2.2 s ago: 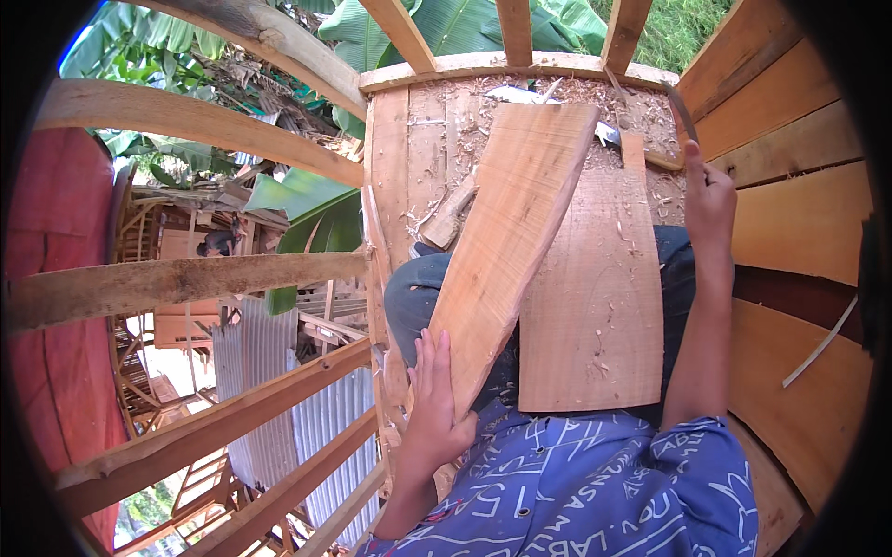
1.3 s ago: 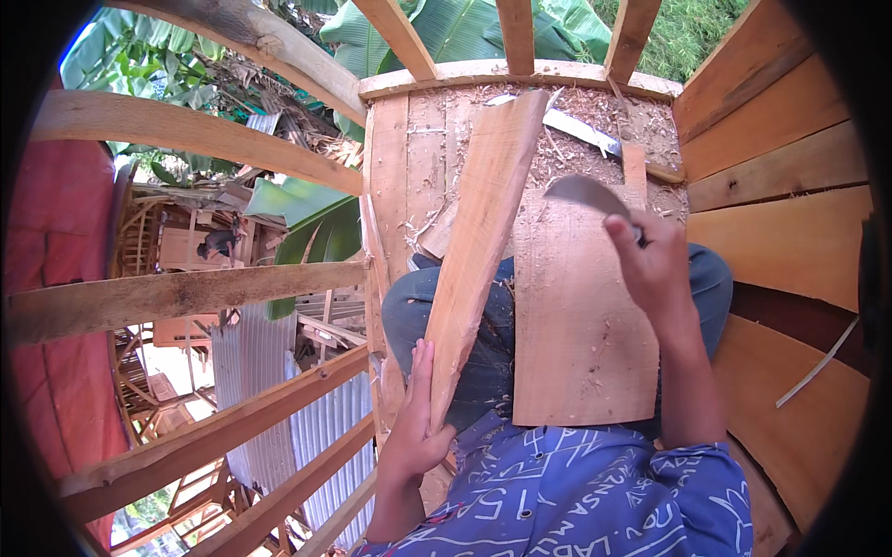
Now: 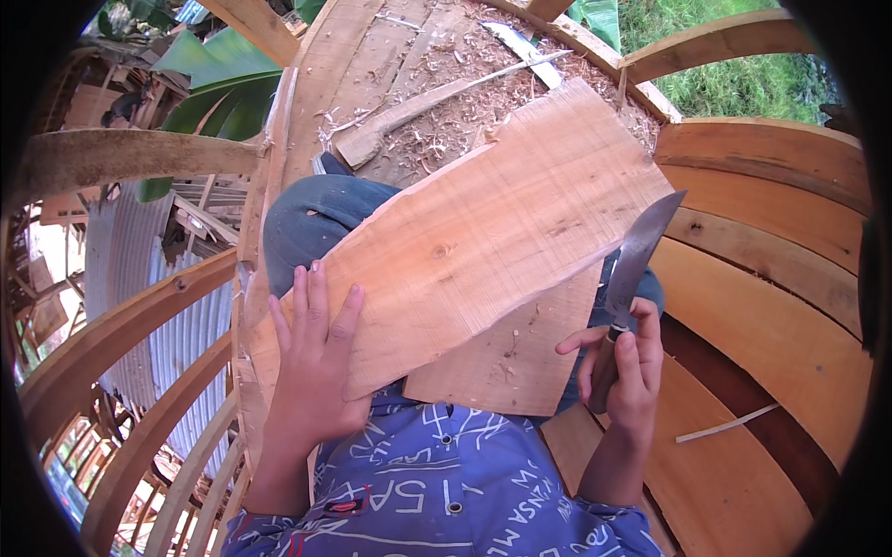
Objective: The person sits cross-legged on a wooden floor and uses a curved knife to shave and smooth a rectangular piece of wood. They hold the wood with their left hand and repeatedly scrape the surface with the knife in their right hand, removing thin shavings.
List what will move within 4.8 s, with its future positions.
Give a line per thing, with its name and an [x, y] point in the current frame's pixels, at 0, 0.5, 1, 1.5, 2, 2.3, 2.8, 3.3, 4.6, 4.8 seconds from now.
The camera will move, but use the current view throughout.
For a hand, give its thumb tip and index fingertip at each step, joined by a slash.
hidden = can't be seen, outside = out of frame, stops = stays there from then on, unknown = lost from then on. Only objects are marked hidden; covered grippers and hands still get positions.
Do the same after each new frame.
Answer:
curved knife: [630, 278] [621, 285] [594, 306] [590, 307] [597, 296] [609, 287] [637, 280] [561, 301] [660, 299] [613, 284]
left hand: [366, 379]/[357, 286] [366, 381]/[358, 286] [363, 383]/[357, 288] [346, 392]/[352, 288] [342, 394]/[346, 285] [333, 397]/[348, 285] stops
right hand: [623, 332]/[606, 310] [613, 334]/[610, 319] [583, 359]/[562, 343] [582, 357]/[562, 344] [580, 344]/[555, 341] [592, 335]/[568, 330] [616, 325]/[592, 313] [570, 343]/[551, 333] [611, 328]/[584, 312] [604, 330]/[577, 320]

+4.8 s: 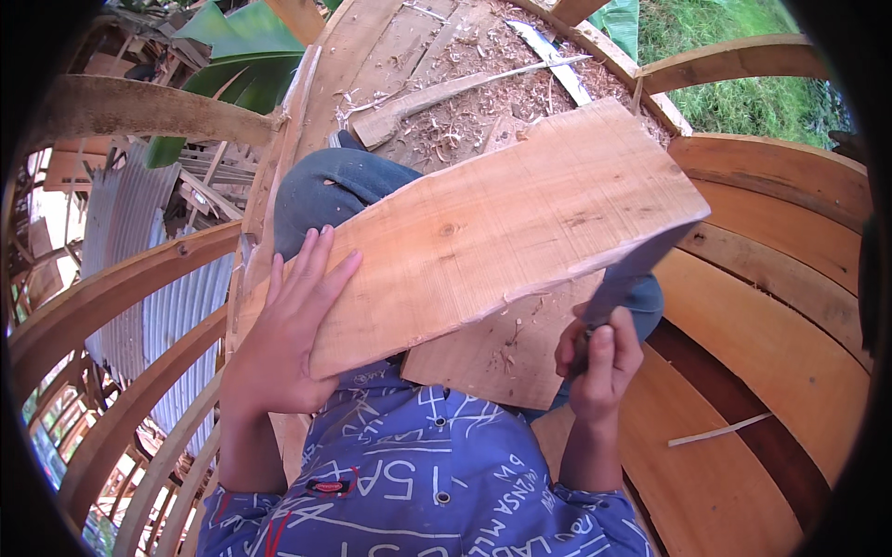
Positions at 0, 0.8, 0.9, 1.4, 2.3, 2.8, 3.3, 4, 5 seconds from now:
curved knife: [622, 278] [553, 287] [652, 293] [617, 280] [643, 287] [598, 284] [631, 279] [622, 291] [525, 298]
right hand: [609, 323]/[584, 311] [573, 331]/[545, 316] [603, 327]/[581, 312] [581, 328]/[568, 306] [590, 319]/[562, 302] [586, 324]/[559, 304] [618, 314]/[587, 297] [587, 327]/[566, 315] [555, 336]/[530, 321]

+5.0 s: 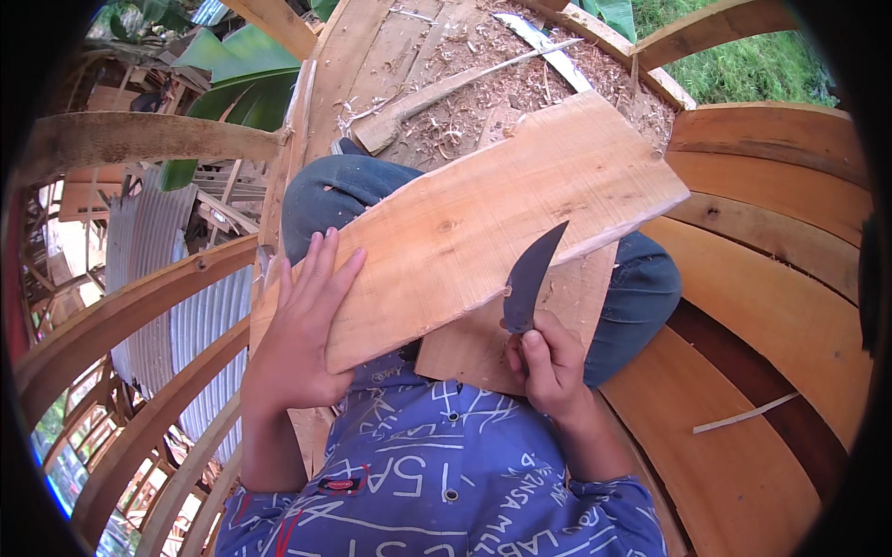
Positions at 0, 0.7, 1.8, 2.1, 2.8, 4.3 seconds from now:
curved knife: [527, 283] [639, 268] [636, 268] [554, 264] [584, 262] [649, 282]
left hand: [346, 365]/[360, 253] [342, 365]/[359, 250] [342, 367]/[363, 249] [341, 365]/[361, 249] [340, 363]/[360, 249] [380, 347]/[367, 248]
right hand: [560, 319]/[535, 306] [584, 305]/[554, 290] [597, 302]/[573, 285] [570, 312]/[543, 298] [580, 303]/[547, 290] [591, 316]/[574, 290]

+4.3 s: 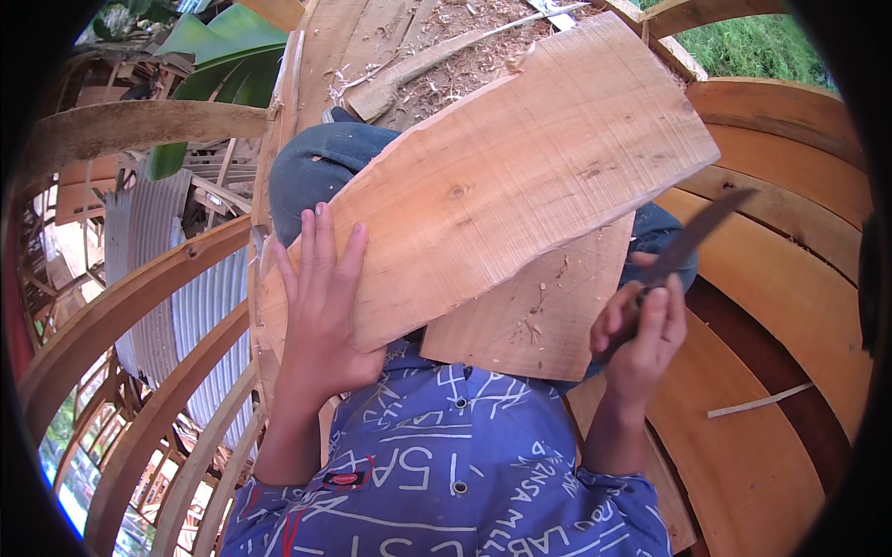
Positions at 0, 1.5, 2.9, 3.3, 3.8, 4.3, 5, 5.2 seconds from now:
long wooden plank with a knot: [485, 195] [478, 203] [478, 202] [489, 193] [477, 173] [469, 160] [476, 168] [467, 184]
curved knife: [672, 259] [541, 271] [703, 270] [621, 258] [602, 214] [485, 213] [720, 190] [674, 178]
left hand: [382, 329]/[364, 223] [380, 331]/[362, 224] [364, 337]/[359, 225] [333, 349]/[346, 221] [295, 352]/[334, 217] [292, 343]/[332, 214] [310, 347]/[339, 213] [339, 351]/[351, 224]
right hand: [610, 294]/[591, 266] [569, 315]/[545, 289] [688, 294]/[654, 258] [603, 299]/[576, 269] [583, 266]/[553, 235] [527, 262]/[497, 233] [691, 245]/[674, 203] [644, 251]/[650, 221]

